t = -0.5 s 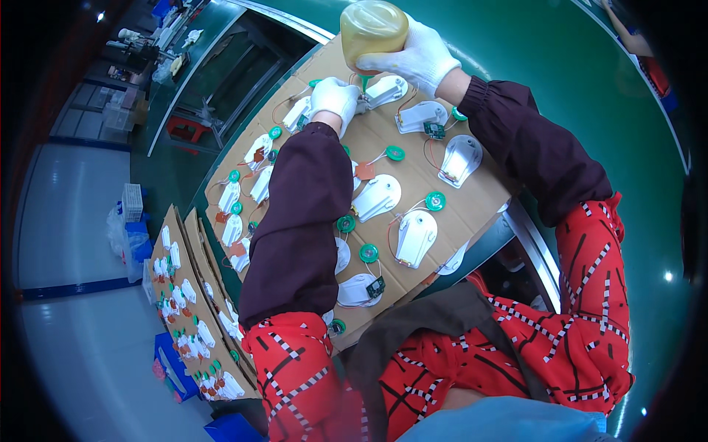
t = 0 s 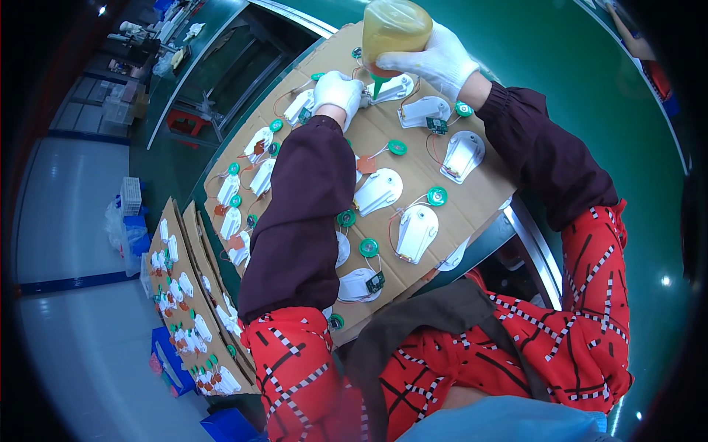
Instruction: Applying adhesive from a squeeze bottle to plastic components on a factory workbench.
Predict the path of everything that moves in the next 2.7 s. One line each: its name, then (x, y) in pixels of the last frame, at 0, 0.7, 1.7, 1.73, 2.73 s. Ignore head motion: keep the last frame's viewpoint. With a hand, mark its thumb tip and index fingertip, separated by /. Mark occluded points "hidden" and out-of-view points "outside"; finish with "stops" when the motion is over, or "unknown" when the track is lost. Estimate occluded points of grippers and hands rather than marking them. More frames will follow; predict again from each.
yellow glue squeeze bottle with green nozzle: (394, 35) (393, 30) (392, 25) (390, 25) (554, 21)
right hand: (382, 61)/(386, 28) (377, 53)/(381, 13) (373, 45)/(382, 7) (373, 46)/(381, 8) (578, 25)/(532, 2)

